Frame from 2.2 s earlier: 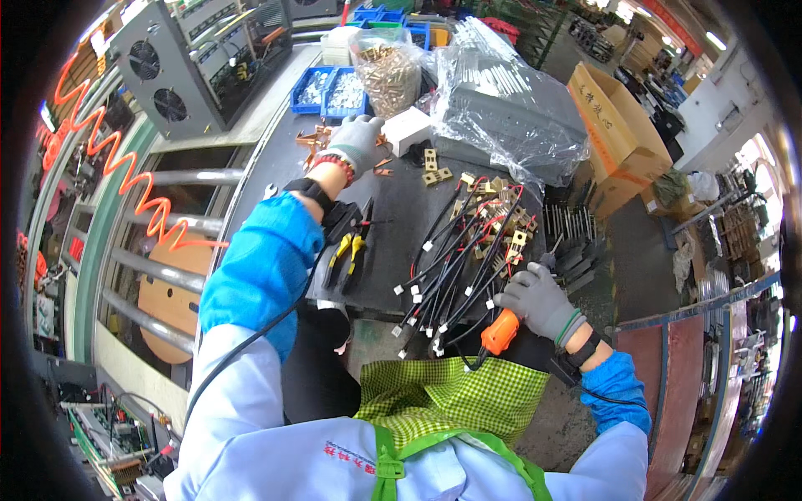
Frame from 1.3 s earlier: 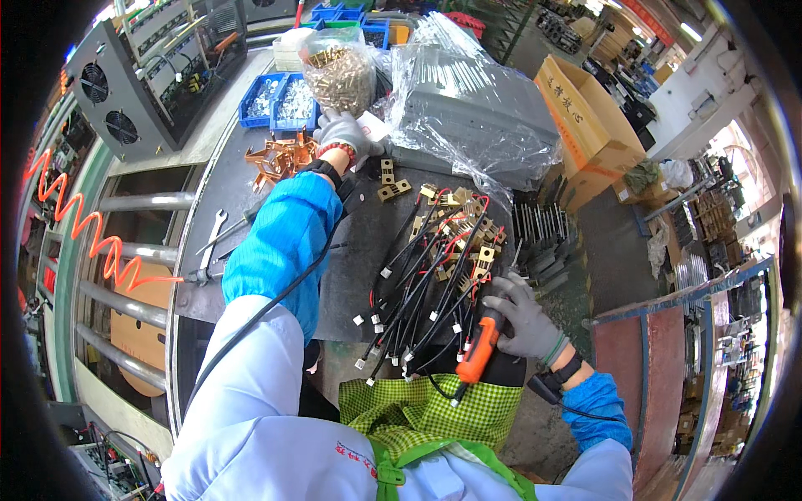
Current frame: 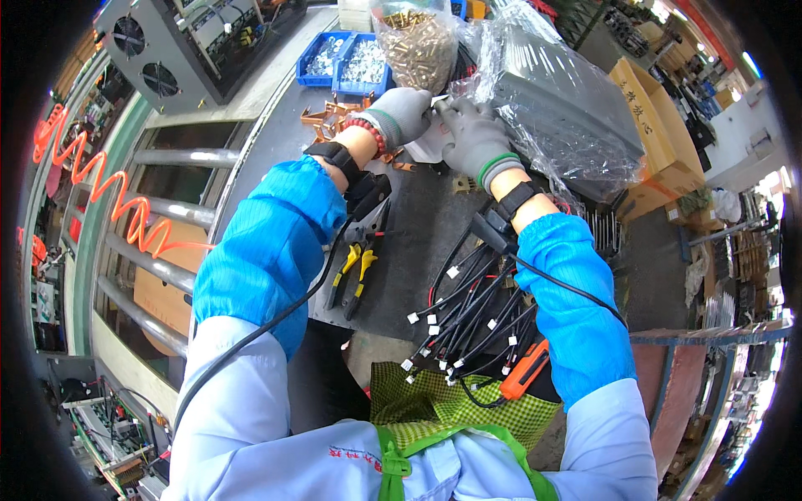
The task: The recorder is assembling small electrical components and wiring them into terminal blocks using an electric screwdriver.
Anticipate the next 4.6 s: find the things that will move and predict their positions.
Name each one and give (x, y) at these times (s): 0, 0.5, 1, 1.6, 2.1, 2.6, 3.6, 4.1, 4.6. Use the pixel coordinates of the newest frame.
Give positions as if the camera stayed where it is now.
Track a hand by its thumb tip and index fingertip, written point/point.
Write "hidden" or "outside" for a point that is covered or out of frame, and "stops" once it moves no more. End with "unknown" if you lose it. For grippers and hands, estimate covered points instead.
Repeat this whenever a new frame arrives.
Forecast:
small white cardboard box: (429, 138) (427, 132) (414, 138) (408, 128) (415, 160) (427, 164) (439, 159) (440, 169) (437, 179)
copper bracket: (397, 162) (393, 151) (389, 142) hidden hidden hidden hidden hidden hidden
left hand: (425, 116)/(421, 111) (412, 152)/(411, 140) (371, 149)/(374, 138) (410, 111)/(416, 125) (425, 139)/(404, 139) (433, 140)/(410, 132) (444, 144)/(415, 131) (441, 150)/(421, 129) (444, 153)/(425, 126)
right hand: (451, 142)/(443, 107) (425, 160)/(439, 100) (419, 160)/(432, 94) (410, 169)/(433, 82) (420, 185)/(443, 121) (438, 158)/(448, 135) (451, 140)/(449, 140) (452, 154)/(460, 157) (455, 200)/(469, 194)

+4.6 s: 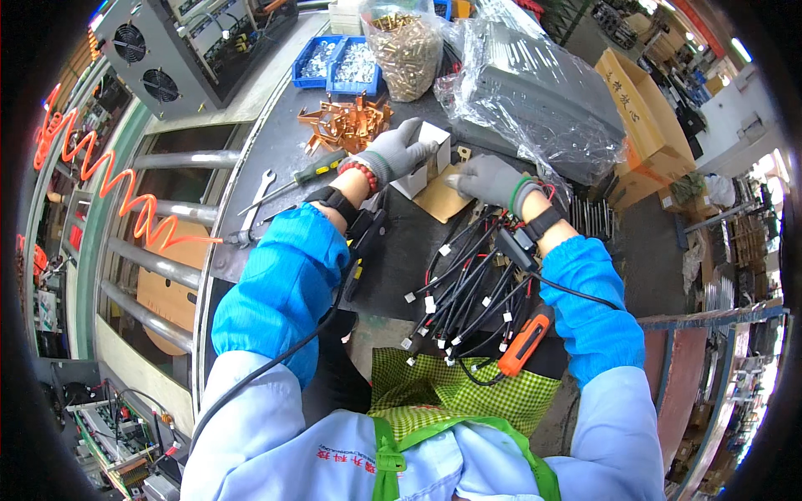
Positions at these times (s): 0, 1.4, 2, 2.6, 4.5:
small white cardboard box: (426, 165) (419, 138) (452, 94) (422, 122) (683, 362)
left hand: (433, 144)/(415, 121) (449, 132)/(421, 100) (471, 127)/(449, 61) (431, 51)/(409, 37) (412, 166)/(423, 133)
right hand: (445, 186)/(459, 181) (479, 96)/(475, 84) (495, 122)/(495, 109) (455, 142)/(452, 143) (680, 386)/(680, 354)

